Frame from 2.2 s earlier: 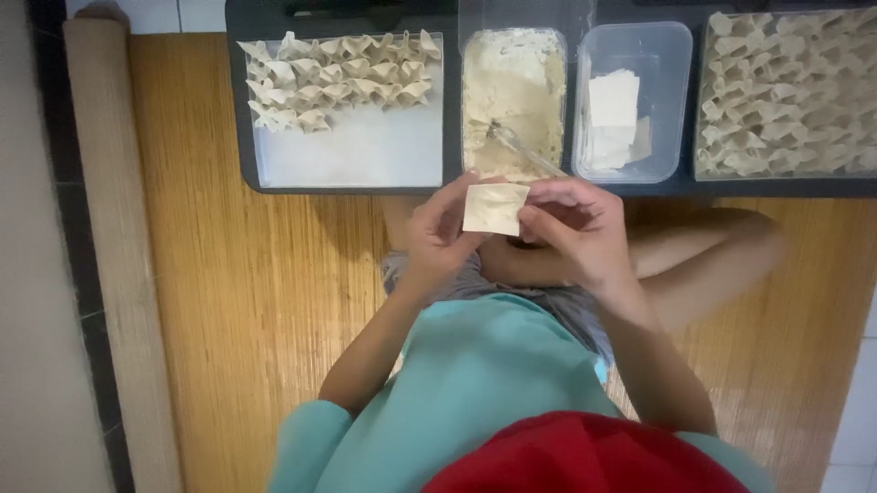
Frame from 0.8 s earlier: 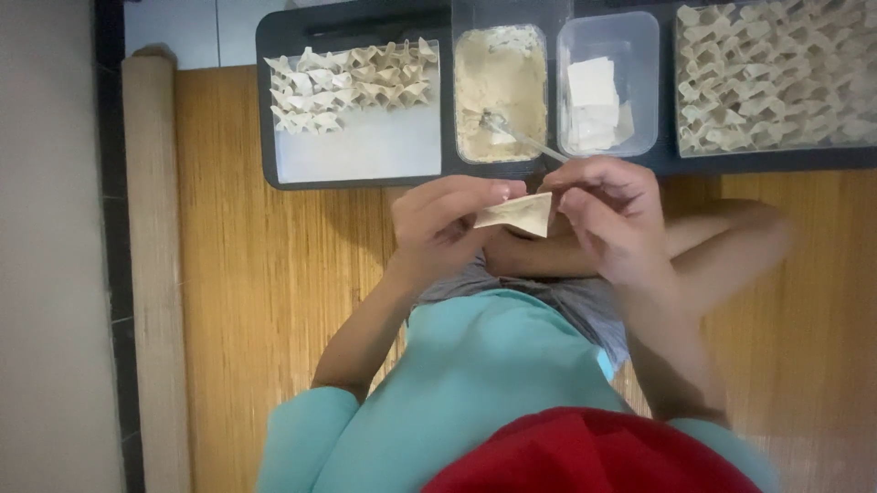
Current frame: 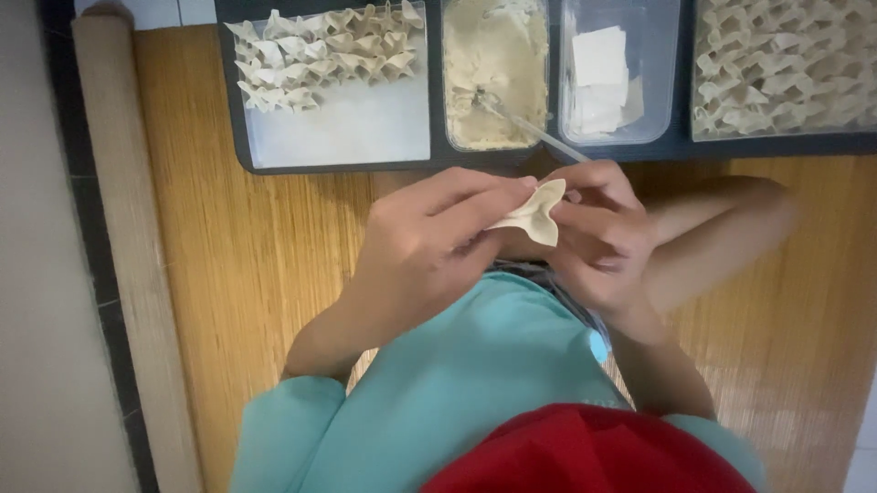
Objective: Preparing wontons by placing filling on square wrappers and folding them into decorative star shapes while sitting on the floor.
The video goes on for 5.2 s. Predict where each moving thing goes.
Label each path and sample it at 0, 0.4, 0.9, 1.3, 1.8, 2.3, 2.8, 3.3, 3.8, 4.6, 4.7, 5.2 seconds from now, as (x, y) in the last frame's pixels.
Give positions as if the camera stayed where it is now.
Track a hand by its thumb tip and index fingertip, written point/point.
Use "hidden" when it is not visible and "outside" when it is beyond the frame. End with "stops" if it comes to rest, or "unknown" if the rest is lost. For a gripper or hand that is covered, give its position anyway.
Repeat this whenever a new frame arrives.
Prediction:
pale wonton wrapper with filling: (537, 212) (538, 188) (531, 149) (511, 156) (507, 152) (517, 153) (508, 148) (501, 129) (496, 155) (490, 146) (490, 143) (513, 147)
left hand: (503, 228)/(532, 185) (512, 202)/(536, 149) (506, 196)/(511, 151) (494, 181)/(482, 146) (488, 153)/(485, 136) (502, 158)/(498, 140) (502, 149)/(496, 142) (493, 166)/(487, 145) (491, 162)/(438, 136) (478, 161)/(413, 148) (481, 157)/(412, 142) (499, 177)/(450, 146)
right hand: (538, 244)/(545, 213) (534, 225)/(544, 189) (537, 171)/(540, 141) (512, 169)/(517, 152) (524, 169)/(526, 148) (520, 162)/(531, 146) (511, 152)/(519, 130) (504, 154)/(512, 117) (505, 164)/(511, 148) (512, 167)/(534, 141) (480, 199)/(512, 157) (505, 164)/(528, 145)

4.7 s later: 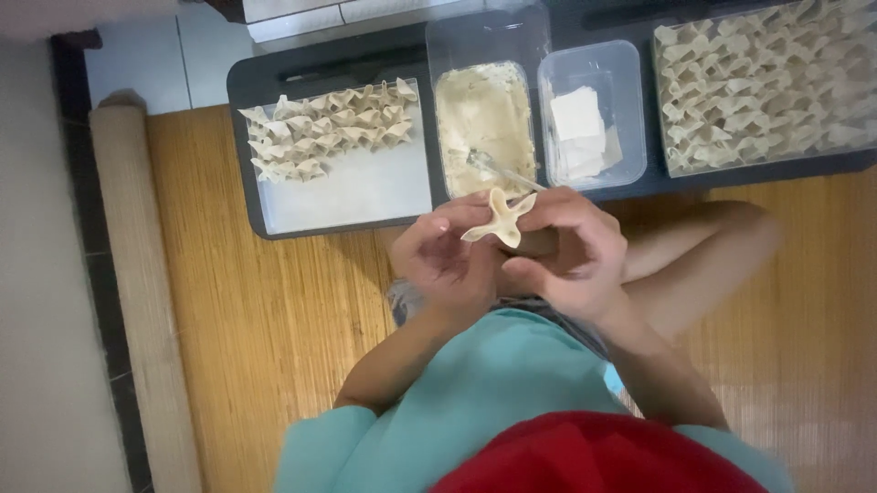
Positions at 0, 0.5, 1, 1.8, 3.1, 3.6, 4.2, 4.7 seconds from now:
pale wonton wrapper with filling: (502, 220) (521, 222) (517, 226) (491, 214) (459, 218) (431, 208) (436, 212) (428, 204)
metal fork: (515, 175) (515, 175) (515, 175) (515, 175) (486, 196) (471, 214) (517, 191) (546, 167)
left hand: (496, 233)/(441, 228) (512, 246)/(471, 228) (509, 256)/(459, 203) (485, 219)/(451, 189) (450, 223)/(449, 209) (424, 215)/(421, 204) (428, 217)/(427, 205) (419, 219)/(415, 201)
right hand: (497, 264)/(520, 228) (515, 235)/(533, 219) (523, 226)/(538, 220) (506, 207)/(509, 197) (503, 208)/(490, 201) (512, 220)/(486, 216) (517, 185)/(514, 183) (566, 183)/(568, 181)

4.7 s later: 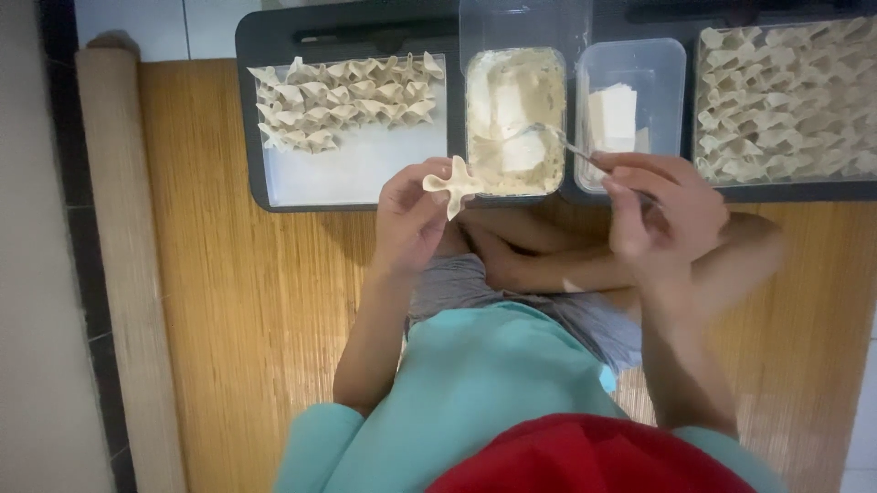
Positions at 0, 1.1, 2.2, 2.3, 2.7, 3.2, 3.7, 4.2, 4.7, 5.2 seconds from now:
pale wonton wrapper with filling: (456, 185) (461, 178) (465, 180) (464, 181) (461, 179) (463, 179) (464, 182) (485, 197) (492, 203) (505, 203)
metal fork: (589, 157) (621, 166) (654, 168) (667, 164) (636, 170) (667, 168) (714, 165) (624, 242) (598, 258) (590, 263)
left hand: (444, 199)/(443, 179) (451, 190)/(448, 167) (454, 193)/(455, 170) (454, 194)/(453, 171) (451, 192)/(450, 168) (451, 193)/(453, 167) (452, 194)/(454, 170) (475, 203)/(479, 176) (483, 210)/(492, 180) (494, 212)/(502, 185)
right hand: (610, 177)/(614, 175) (637, 162)/(660, 159) (671, 154)/(701, 142) (680, 154)/(715, 142) (654, 158)/(678, 149) (697, 152)/(724, 143) (757, 160)/(803, 153) (669, 269)/(731, 272) (638, 304)/(641, 309) (623, 331)/(634, 338)

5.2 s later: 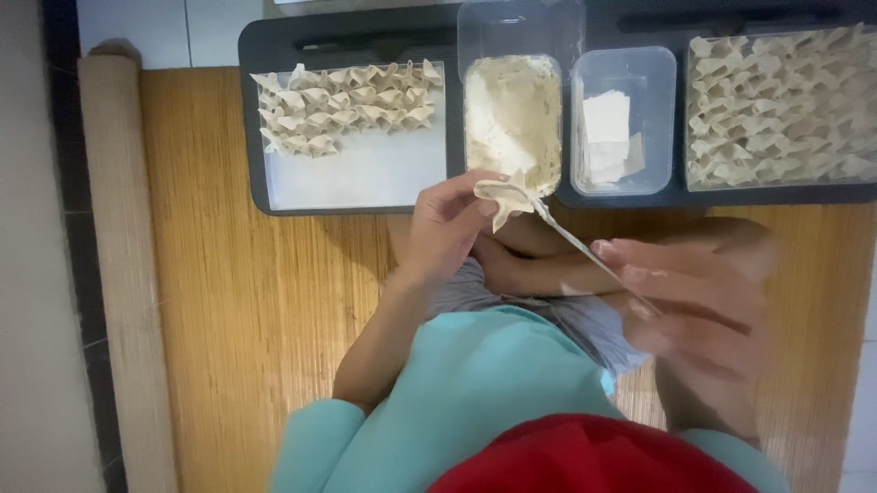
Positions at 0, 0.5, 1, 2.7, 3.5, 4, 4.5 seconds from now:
pale wonton wrapper with filling: (504, 200) (502, 193) (457, 170) (465, 195) (514, 224) (527, 195) (505, 185)
metal fork: (589, 252) (595, 259) (648, 176) (542, 181) stops
left hand: (493, 209)/(501, 182) (491, 204)/(497, 177) (452, 187)/(449, 161) (460, 212)/(443, 206) (506, 245)/(501, 241) (513, 205)/(480, 175) (498, 193)/(465, 168)
right hand: (623, 321)/(633, 327) (680, 339)/(680, 340) (693, 197)/(741, 203) outside (509, 247)/(535, 222) (531, 202)/(543, 177) (524, 186)/(527, 168)

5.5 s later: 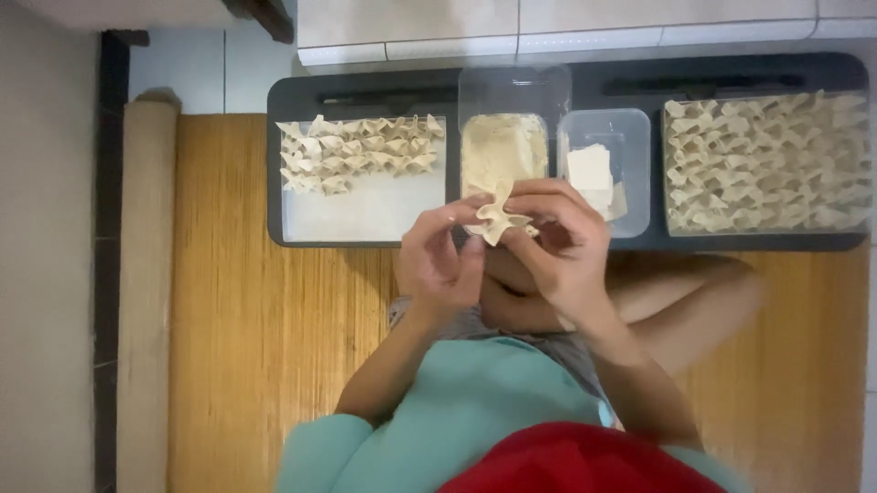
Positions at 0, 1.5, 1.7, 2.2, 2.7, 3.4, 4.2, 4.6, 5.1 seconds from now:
pale wonton wrapper with filling: (497, 219) (512, 254) (513, 252) (508, 255) (477, 225) (485, 248) (459, 256) (458, 252) (433, 253)
left hand: (480, 234)/(459, 212) (503, 258)/(482, 224) (501, 258)/(480, 225) (499, 257)/(481, 233) (474, 244)/(445, 230) (483, 254)/(455, 228) (461, 264)/(434, 244) (455, 261)/(439, 244) (434, 258)/(415, 245)
right hand: (496, 232)/(502, 211) (530, 247)/(515, 247) (529, 250)/(520, 246) (518, 252)/(513, 246) (474, 249)/(488, 228) (487, 247)/(492, 244) (475, 247)/(466, 251) (471, 249)/(463, 245) (446, 255)/(441, 245)

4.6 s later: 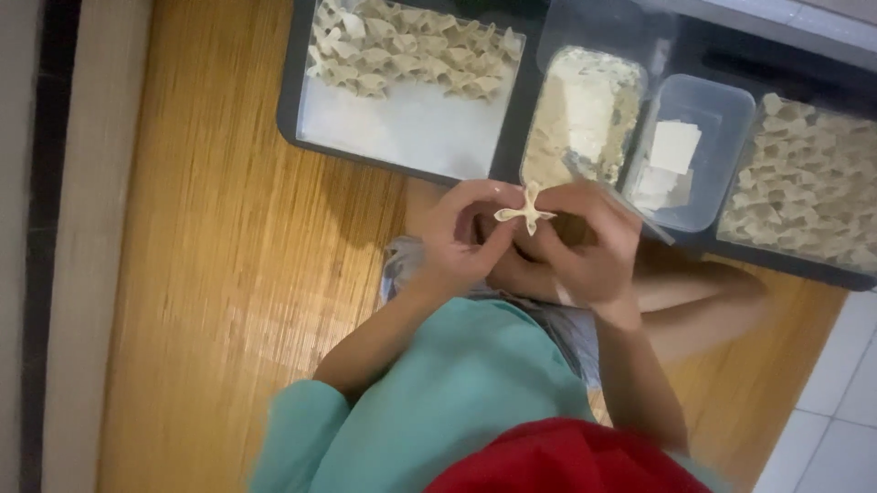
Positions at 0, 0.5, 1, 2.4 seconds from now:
pale wonton wrapper with filling: (528, 211) (489, 203) (479, 178) (419, 134)
left hand: (519, 221)/(512, 197) (489, 209)/(472, 189) (474, 199)/(452, 176) (390, 168)/(332, 131)
right hand: (540, 210)/(536, 205) (502, 208)/(500, 194) (483, 201)/(491, 184) (430, 133)/(423, 125)

